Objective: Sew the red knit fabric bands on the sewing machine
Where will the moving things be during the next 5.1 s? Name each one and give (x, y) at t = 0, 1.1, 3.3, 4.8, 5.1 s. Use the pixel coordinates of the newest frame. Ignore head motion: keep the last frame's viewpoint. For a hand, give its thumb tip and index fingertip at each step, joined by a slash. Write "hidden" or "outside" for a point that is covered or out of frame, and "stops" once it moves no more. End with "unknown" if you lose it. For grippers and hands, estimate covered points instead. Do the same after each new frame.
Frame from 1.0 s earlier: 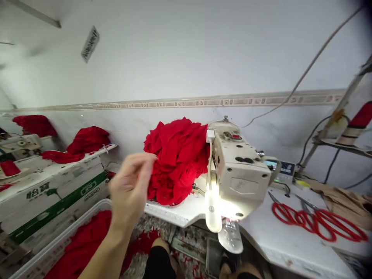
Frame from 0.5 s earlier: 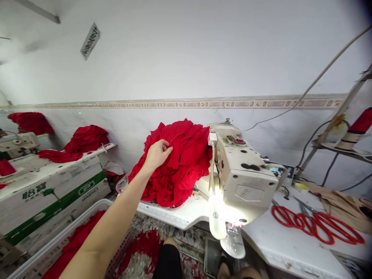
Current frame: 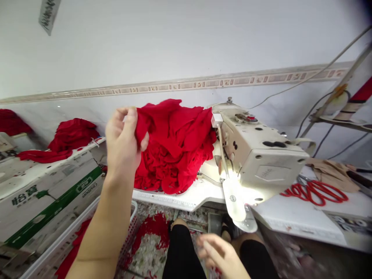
red knit fabric band: (150, 122) (238, 269) (245, 246) (248, 232) (243, 232)
left hand: (141, 109)/(137, 117) (230, 244)/(228, 237) (239, 232)/(239, 228) (237, 203)/(225, 209) (228, 205)/(227, 207)
right hand: (204, 241)/(198, 241) (253, 274)/outside (260, 231)/(268, 247) (258, 208)/(263, 219) (259, 213)/(265, 227)

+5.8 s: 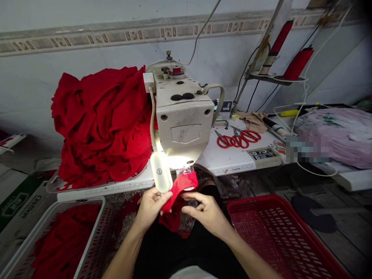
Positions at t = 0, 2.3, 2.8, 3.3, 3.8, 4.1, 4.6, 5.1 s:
red knit fabric band: (177, 197) (192, 186) (183, 201) (188, 194) (190, 214) (180, 218) (195, 215) (188, 204)
right hand: (183, 206)/(182, 199) (204, 171)/(204, 177) (210, 185)/(209, 190) (175, 228)/(175, 223) (204, 187)/(209, 193) (181, 222)/(182, 217) (204, 202)/(207, 211) (204, 191)/(205, 199)

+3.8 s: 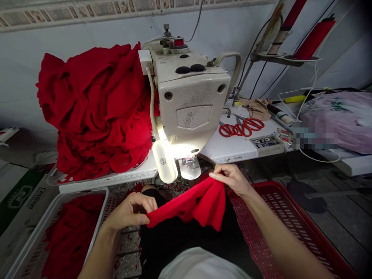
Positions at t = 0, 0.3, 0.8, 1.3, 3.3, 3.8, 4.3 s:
red knit fabric band: (195, 203) (184, 206) (199, 204) (193, 193) (201, 179) (193, 184) (189, 182)
left hand: (155, 218)/(152, 220) (188, 201)/(186, 206) (190, 199)/(190, 199) (177, 187)/(183, 185) (186, 160)/(171, 171) (172, 175)/(174, 186) (178, 172)/(179, 176)
right hand: (208, 177)/(213, 182) (185, 211)/(186, 206) (208, 191)/(212, 200) (209, 181)/(210, 188) (216, 159)/(217, 164) (212, 168)/(216, 178) (204, 169)/(203, 178)

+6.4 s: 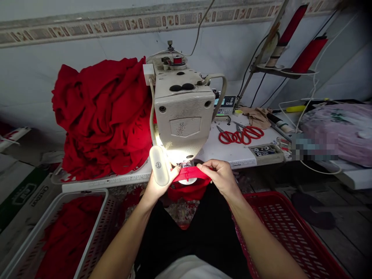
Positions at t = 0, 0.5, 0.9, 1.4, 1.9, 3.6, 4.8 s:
red knit fabric band: (189, 182) (185, 189) (175, 189) (194, 226) (192, 209) (182, 191) (254, 220)
right hand: (198, 165)/(201, 171) (203, 173)/(203, 178) (186, 195)/(186, 197) (185, 238)/(202, 240) (198, 195)/(198, 202) (204, 179)/(204, 182) (249, 208)/(244, 195)

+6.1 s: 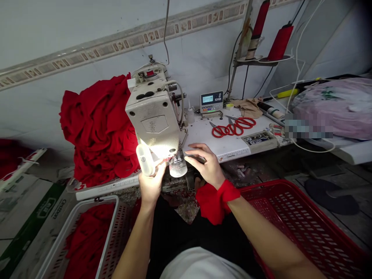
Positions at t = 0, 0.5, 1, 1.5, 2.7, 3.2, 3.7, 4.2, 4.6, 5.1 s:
red knit fabric band: (215, 200) (204, 191) (204, 195) (203, 193) hidden hidden hidden (216, 229) (222, 225) (245, 210)
red knit fabric band: hidden hidden hidden hidden hidden (84, 130) (29, 129) (151, 220) (173, 193) (191, 204)
left hand: (167, 164)/(165, 160) (171, 159)/(170, 156) (160, 165)/(159, 162) (139, 184)/(137, 182) (100, 163)/(102, 161) (85, 136)/(84, 132) outside (137, 185)/(139, 181) (163, 193)/(165, 188) (185, 205)/(183, 216)
right hand: (188, 158)/(187, 154) (180, 156)/(176, 153) (188, 152)/(185, 153) (179, 156)/(176, 155) unknown

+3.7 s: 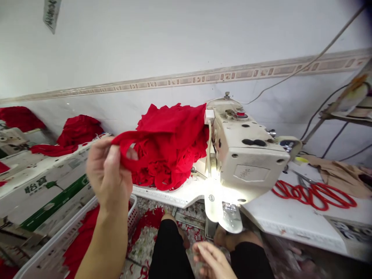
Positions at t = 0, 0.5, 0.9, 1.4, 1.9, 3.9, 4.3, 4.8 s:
red knit fabric band: (148, 136) (183, 263) (215, 245) outside (227, 266) (227, 233) (210, 226) (230, 264)
left hand: (121, 145)/(120, 141) (180, 210)/(180, 205) (204, 237)/(205, 231) (231, 275)/outside (220, 256)/(222, 250) (215, 211)/(215, 213) (204, 211)/(199, 211) (218, 252)/(219, 250)

